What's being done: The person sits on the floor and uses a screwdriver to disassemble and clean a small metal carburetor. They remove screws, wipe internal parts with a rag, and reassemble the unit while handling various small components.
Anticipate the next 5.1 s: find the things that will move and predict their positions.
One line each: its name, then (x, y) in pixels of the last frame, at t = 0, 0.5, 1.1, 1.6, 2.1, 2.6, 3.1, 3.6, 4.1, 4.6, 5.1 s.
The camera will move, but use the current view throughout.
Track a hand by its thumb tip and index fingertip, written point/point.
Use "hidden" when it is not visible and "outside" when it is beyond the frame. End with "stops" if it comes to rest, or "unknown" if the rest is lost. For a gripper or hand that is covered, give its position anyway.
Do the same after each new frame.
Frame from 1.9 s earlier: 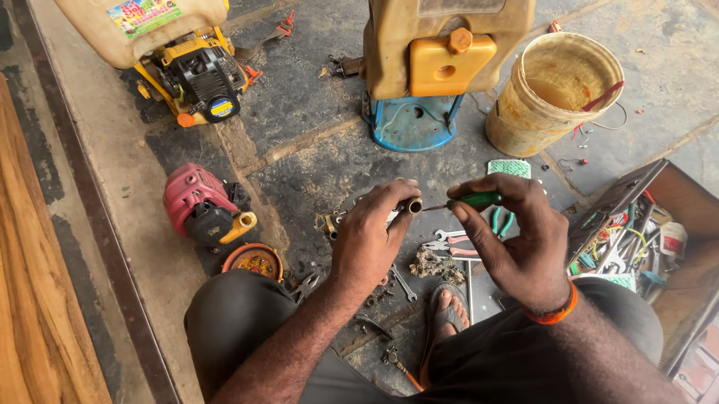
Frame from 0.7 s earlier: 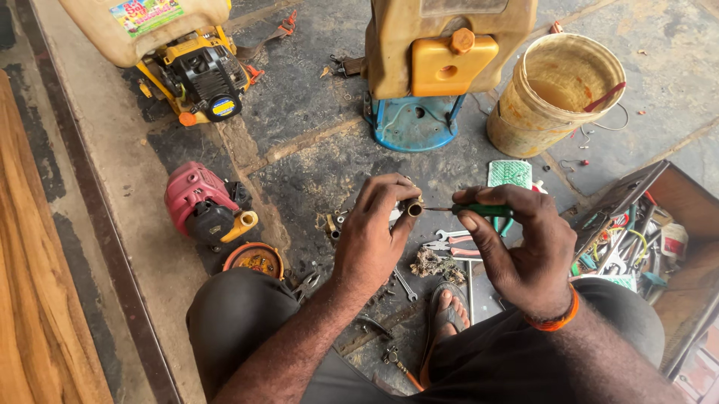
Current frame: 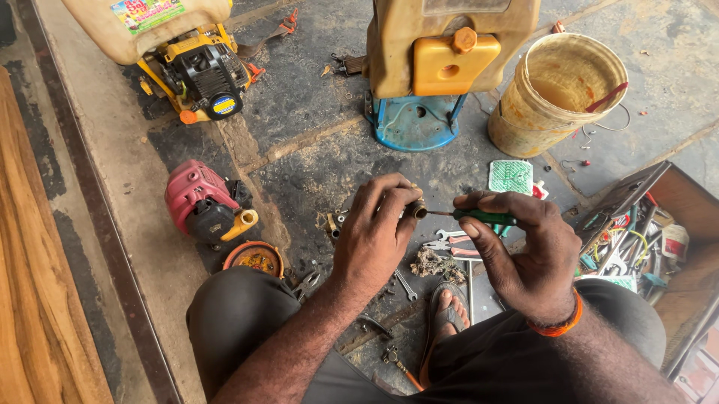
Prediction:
green-handled screwdriver: (470, 214) (439, 206) (474, 195) (448, 229) (412, 264) (485, 236) (512, 266) (499, 265) (486, 250) (499, 242) (501, 242)
small flanged metal tube: (417, 211) (398, 212) (401, 213) (409, 227) (380, 247) (442, 228) (452, 253) (448, 247) (438, 244) (438, 246) (444, 244)
left hand: (415, 219)/(415, 194) (395, 220)/(393, 198) (401, 225)/(395, 199) (406, 237)/(407, 210) (369, 260)/(372, 235) (438, 243)/(442, 208) (447, 269)/(453, 234) (439, 266)/(447, 229) (431, 261)/(439, 225) (432, 258)/(435, 235) (441, 255)/(437, 233)
right hand: (464, 224)/(493, 203) (431, 216)/(451, 191) (474, 197)/(493, 181) (441, 238)/(459, 220) (396, 272)/(411, 254) (471, 245)/(485, 225) (497, 278)/(513, 258) (484, 276)/(495, 258) (473, 262)/(486, 245) (480, 254)/(497, 233) (483, 252)/(499, 230)

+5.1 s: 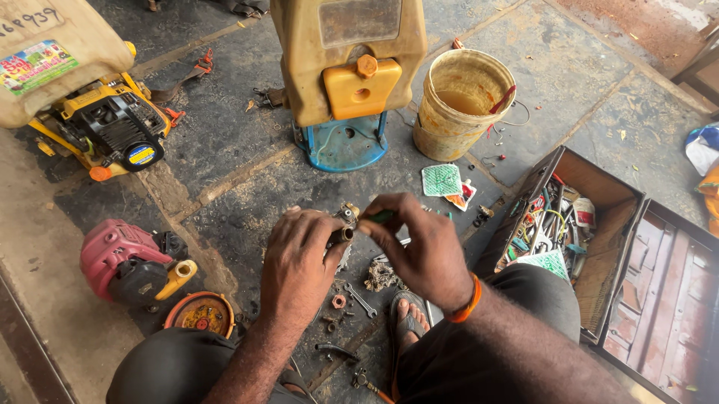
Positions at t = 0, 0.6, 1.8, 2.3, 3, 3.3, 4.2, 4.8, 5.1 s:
green-handled screwdriver: (377, 218) (384, 203) (340, 245) (328, 249) (313, 262) (314, 261) (312, 265) (310, 269) (313, 274)
small flanged metal tube: (344, 235) (320, 226) (297, 236) (282, 240) (265, 249) (263, 254) (254, 257) (250, 259) (256, 258)
left hand: (345, 246)/(334, 224) (301, 212)/(316, 206) (278, 227)/(292, 204) (267, 230)/(273, 215) (251, 238)/(252, 223) (251, 245)/(250, 228) (245, 254)/(239, 236) (241, 260)/(236, 240) (245, 261)/(240, 241)
right hand: (364, 230)/(374, 208) (387, 205)/(398, 188) (337, 261)/(351, 239) (325, 266)/(336, 245) (312, 276)/(319, 255) (321, 268)/(318, 254) (314, 276)/(316, 259) (311, 281)/(315, 263) (313, 289)/(320, 269)

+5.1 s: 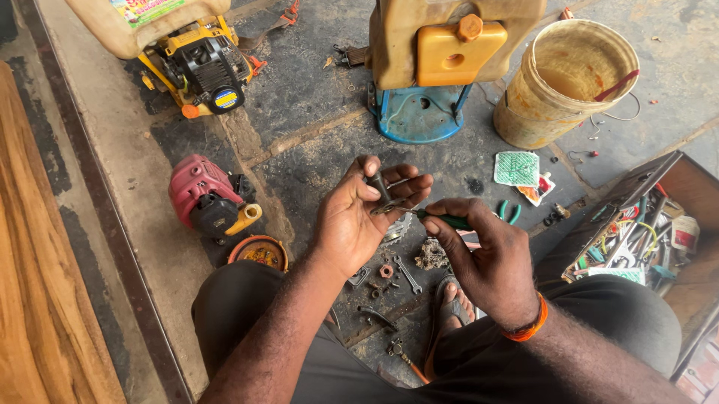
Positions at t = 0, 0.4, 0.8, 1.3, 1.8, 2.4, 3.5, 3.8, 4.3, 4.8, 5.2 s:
green-handled screwdriver: (433, 217) (430, 215) (422, 208) (425, 214) (449, 190) (383, 198) (464, 189) (469, 194) (480, 209) (507, 241) (506, 210)
small flanged metal tube: (382, 193) (379, 195) (375, 192) (378, 195) (367, 209) (331, 236) (342, 219) (310, 203) (285, 258) (431, 282) (400, 249)
dirty brown rag: (433, 256) (433, 256) (433, 256) (433, 256) (433, 256) (433, 256) (433, 256) (433, 256) (445, 272) (457, 215) (453, 217)
left hand: (372, 194)/(371, 175) (370, 193)/(368, 176) (366, 189)/(364, 174) (367, 192)/(365, 179) (354, 186)/(361, 178) (336, 195)/(345, 192) (303, 168)/(365, 175) (256, 156)/(329, 159) (203, 193)/(301, 201) (446, 231)/(459, 242) (386, 188)/(413, 207)
right hand: (431, 230)/(438, 214) (432, 226)/(437, 211) (432, 211)/(425, 202) (431, 225)/(428, 211) (474, 188)/(461, 190) (391, 195)/(387, 191) (458, 185)/(458, 187) (388, 233)/(401, 205) (408, 257)/(427, 255) (476, 246)/(476, 210) (465, 230)/(463, 210)

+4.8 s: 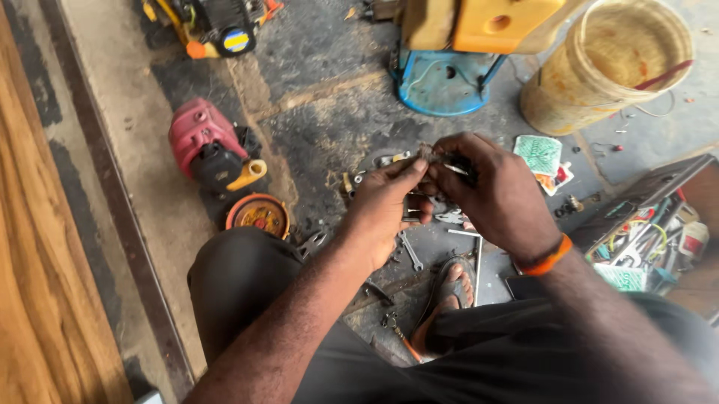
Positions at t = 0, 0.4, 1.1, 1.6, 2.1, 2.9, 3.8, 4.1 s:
green-handled screwdriver: (460, 172) (463, 154) (499, 171) (502, 168) (483, 202) (471, 188) (480, 195) (463, 211)
small flanged metal tube: (411, 200) (393, 177) (417, 150) (424, 159) (391, 179) (397, 168) (421, 164) (413, 166)
dirty brown rag: (440, 171) (438, 171) (431, 178) (455, 192) (464, 175) (420, 182) (446, 204) (434, 209)
left hand: (425, 165)/(433, 176) (389, 134)/(406, 151) (433, 131)/(429, 140) (443, 144)/(440, 149) (384, 149)/(399, 148) (388, 149)/(396, 147) (431, 155)/(427, 156) (418, 152)/(419, 157)
right hand: (441, 173)/(444, 151) (436, 165)/(438, 153) (462, 184)/(462, 162) (463, 168)/(462, 159) (450, 172)/(465, 154) (420, 203)/(400, 175) (453, 182)/(463, 169) (438, 188)/(442, 170)

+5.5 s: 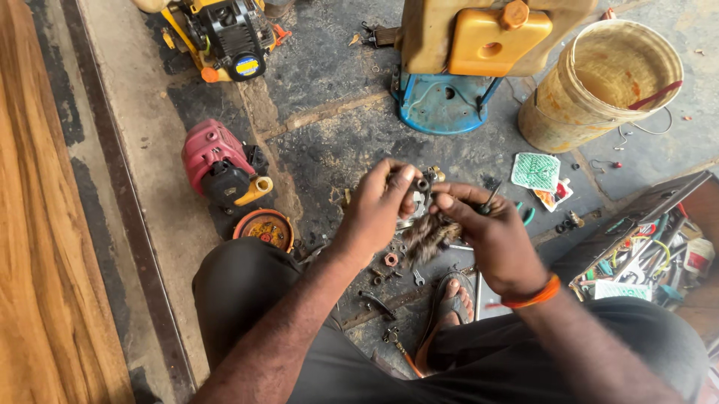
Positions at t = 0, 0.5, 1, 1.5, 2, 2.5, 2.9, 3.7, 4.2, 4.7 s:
green-handled screwdriver: (486, 204) (489, 199) (483, 202) (480, 209) (481, 204) (510, 189) (506, 188) (475, 208) stops
small flanged metal tube: (419, 185) (429, 175) (416, 178) (431, 179) (417, 186) (412, 173) (415, 199) (418, 200) (425, 207) (411, 196)
dirty brown rag: (429, 235) (462, 198) (441, 225) (459, 198) (422, 234) (446, 226) (447, 226) (434, 224) (425, 259) (431, 247)
left hand: (411, 172)/(418, 182) (408, 167)/(423, 175) (406, 178)/(418, 180) (404, 171)/(416, 190) (401, 183)/(406, 174) (386, 163)/(402, 164) (398, 176)/(415, 180) (408, 185)/(423, 195) (409, 187)/(414, 176) (408, 176)/(410, 187)
right hand: (447, 203)/(435, 192) (445, 191)/(456, 176) (445, 196)/(437, 183) (434, 194)/(445, 180) (438, 205)/(431, 191) (473, 186)/(459, 178) (468, 192)/(461, 184) (438, 209)/(451, 194) (437, 209)/(427, 202) (432, 208)/(435, 210)

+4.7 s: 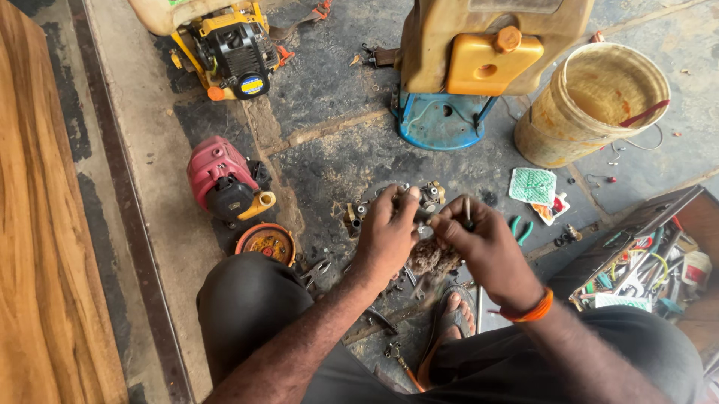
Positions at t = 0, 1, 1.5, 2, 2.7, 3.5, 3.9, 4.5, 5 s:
green-handled screwdriver: (469, 221) (479, 213) (491, 213) (485, 215) (484, 225) (482, 236) (490, 219) (496, 200) (486, 215)
small flanged metal tube: (413, 210) (416, 207) (425, 213) (440, 223) (389, 245) (414, 218) (429, 202) (421, 184) (428, 182)
dirty brown rag: (433, 257) (432, 246) (447, 239) (426, 267) (407, 291) (428, 246) (445, 242) (445, 221) (445, 223)
left hand: (411, 191)/(412, 201) (412, 187)/(411, 211) (447, 224)/(432, 210) (442, 216)/(435, 222) (387, 206)/(400, 210) (410, 205)/(417, 199) (435, 214)/(431, 171) (433, 207)/(427, 149) (441, 205)/(437, 150)
right hand: (433, 220)/(436, 222) (449, 221)/(443, 219) (454, 224)/(454, 216) (458, 230)/(454, 220) (407, 265)/(409, 260) (448, 251)/(448, 233) (454, 224)/(460, 214) (489, 217)/(481, 196) (470, 223)/(473, 208)

